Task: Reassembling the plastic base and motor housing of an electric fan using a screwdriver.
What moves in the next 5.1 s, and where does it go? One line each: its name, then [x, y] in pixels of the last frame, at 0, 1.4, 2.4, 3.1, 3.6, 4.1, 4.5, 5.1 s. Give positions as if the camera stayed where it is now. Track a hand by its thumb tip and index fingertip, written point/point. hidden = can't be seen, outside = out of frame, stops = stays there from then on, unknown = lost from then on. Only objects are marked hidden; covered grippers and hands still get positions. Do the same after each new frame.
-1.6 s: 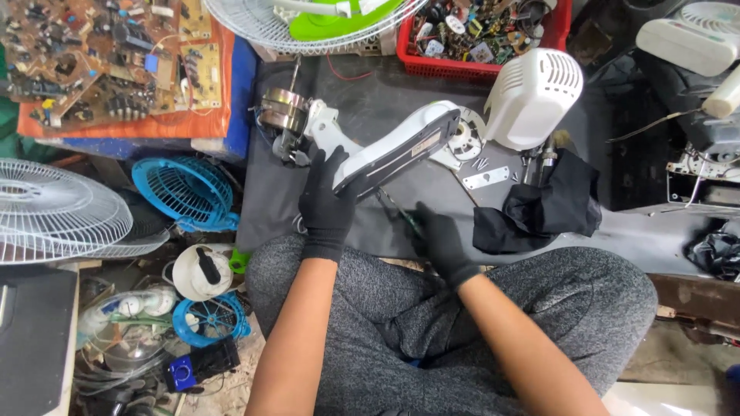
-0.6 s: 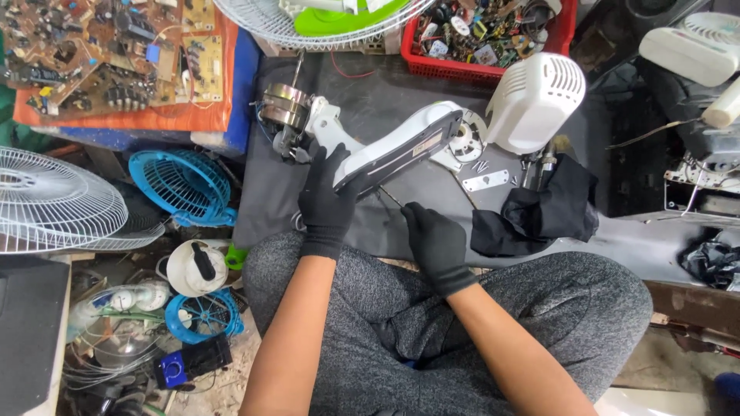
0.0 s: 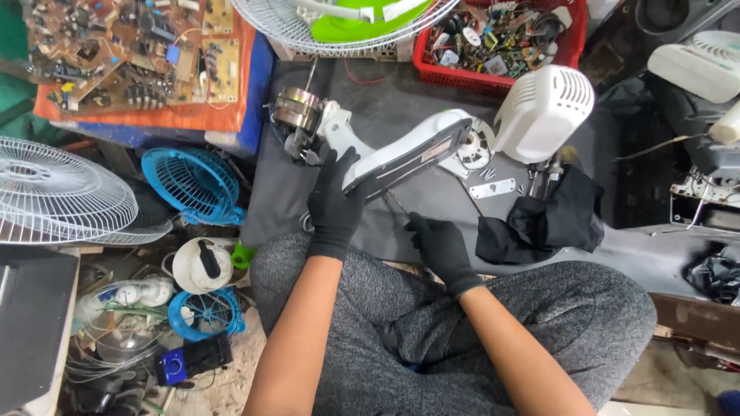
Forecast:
left hand: [377, 175]/[358, 156] [381, 173]/[359, 152] [376, 172]/[356, 153] [411, 197]/[402, 210] [403, 196]/[405, 209] [413, 199]/[408, 213] stops
right hand: [408, 215]/[409, 228] [399, 227]/[409, 239] [417, 213]/[421, 206] [423, 220]/[420, 201] [424, 225]/[425, 242] [420, 231]/[433, 232] [427, 236]/[435, 245] [421, 229]/[428, 247]

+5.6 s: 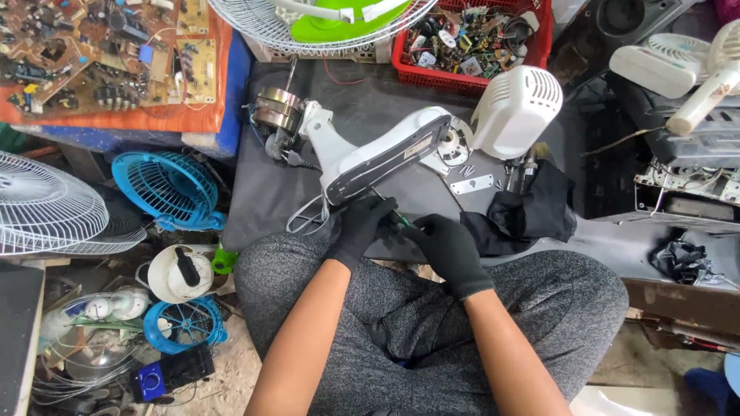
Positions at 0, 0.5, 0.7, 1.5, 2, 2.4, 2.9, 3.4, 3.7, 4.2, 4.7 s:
white fan base with motor: [365, 156] [365, 156] [365, 156] [365, 156] [365, 156] [369, 158] [368, 141] [367, 137] stops
green-handled screwdriver: [401, 217] [405, 218] [403, 217] [410, 217] [421, 217] [414, 174] [411, 160] [438, 166] [420, 181] stops
left hand: [394, 202]/[392, 213] [390, 199]/[390, 208] [391, 199]/[389, 211] [400, 200]/[401, 214] [399, 208]/[399, 215] [367, 185]/[322, 166] [353, 178]/[333, 158] [351, 179]/[333, 154] [375, 175]/[356, 138] [366, 172]/[356, 143] [366, 172]/[355, 143]
right hand: [401, 229]/[418, 230] [404, 225]/[418, 223] [401, 223]/[414, 222] [417, 219]/[419, 211] [426, 211]/[431, 213] [418, 182]/[405, 183] [411, 168]/[404, 150] [434, 154]/[434, 166] [421, 180]/[426, 201] stops

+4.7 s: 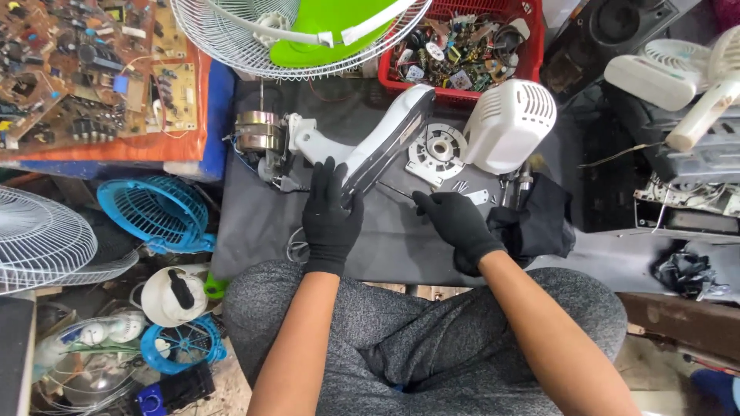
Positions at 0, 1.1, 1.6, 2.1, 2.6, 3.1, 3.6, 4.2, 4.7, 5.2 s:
left hand: [358, 191]/[345, 164] [358, 189]/[343, 163] [358, 190]/[342, 164] [359, 192]/[341, 163] [400, 228]/[400, 218] [405, 191]/[399, 207] [395, 191]/[398, 199] [385, 192]/[374, 186] [374, 176]/[352, 148] [375, 175]/[354, 150]
right hand: [414, 193]/[419, 214] [410, 210]/[416, 227] [407, 212]/[419, 212] [407, 215]/[412, 207] [406, 213]/[412, 204] [407, 215]/[414, 206] [406, 219]/[418, 218] [409, 206]/[422, 229] [414, 207]/[418, 199] [415, 197]/[419, 210]

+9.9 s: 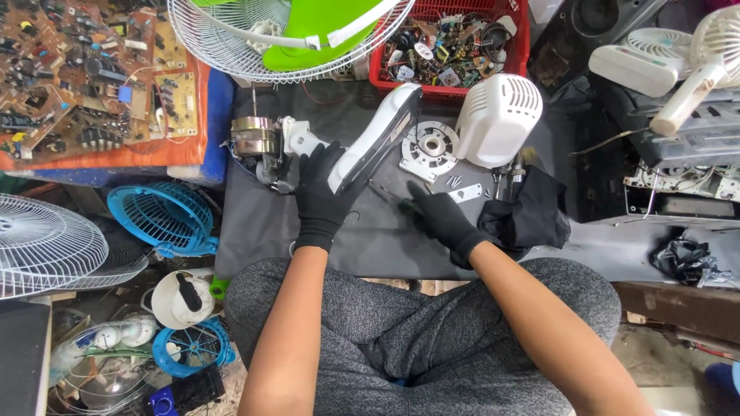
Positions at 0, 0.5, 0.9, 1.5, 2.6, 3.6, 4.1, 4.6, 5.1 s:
green-handled screwdriver: [407, 202] [410, 202] [418, 198] [415, 183] [413, 177] [451, 135] [454, 144] [461, 149] [463, 147]
left hand: [364, 175]/[344, 150] [365, 174]/[345, 150] [367, 173]/[346, 150] [366, 174]/[345, 150] [368, 175]/[346, 150] [358, 178]/[342, 149] [360, 178]/[339, 149] [438, 195]/[423, 160] [451, 184]/[419, 143]
right hand: [405, 201]/[409, 202] [400, 207]/[407, 208] [411, 199]/[420, 200] [410, 183]/[418, 185] [416, 173]/[417, 182] [455, 143]/[457, 133] [462, 144]/[461, 140] [468, 141]/[473, 165] [473, 149]/[473, 164]

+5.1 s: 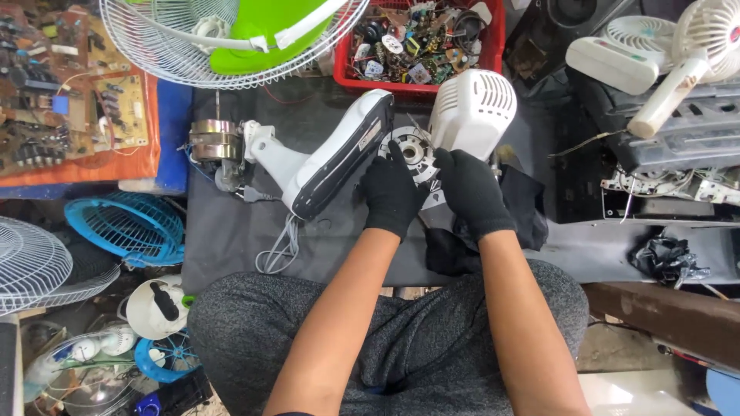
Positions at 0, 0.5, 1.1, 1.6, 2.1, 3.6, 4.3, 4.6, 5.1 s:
green-handled screwdriver: [434, 147] [445, 143] [461, 135] [487, 123] [520, 123] [463, 141] [526, 134] [510, 141] [497, 70]
round white plastic motor plate: [408, 151] [407, 146] [406, 157] [421, 121] [454, 99] [392, 167] [456, 98] [444, 109] [445, 62]
white vented motor cover: [473, 111] [500, 110] [479, 101] stops
left hand: [425, 184]/[389, 142] [413, 166]/[394, 164] [358, 150]/[402, 171] [396, 205]/[391, 196] [394, 201]/[391, 201] [416, 189]/[398, 166] [406, 172]/[396, 152] [411, 194]/[401, 168] [437, 206]/[409, 172]
right hand: [442, 150]/[445, 164] [444, 142]/[449, 161] [432, 150]/[448, 161] [453, 122]/[471, 145] [479, 113]/[502, 142] [424, 146]/[448, 171] [492, 118]/[511, 145] [476, 123]/[494, 150] [464, 72]/[476, 82]

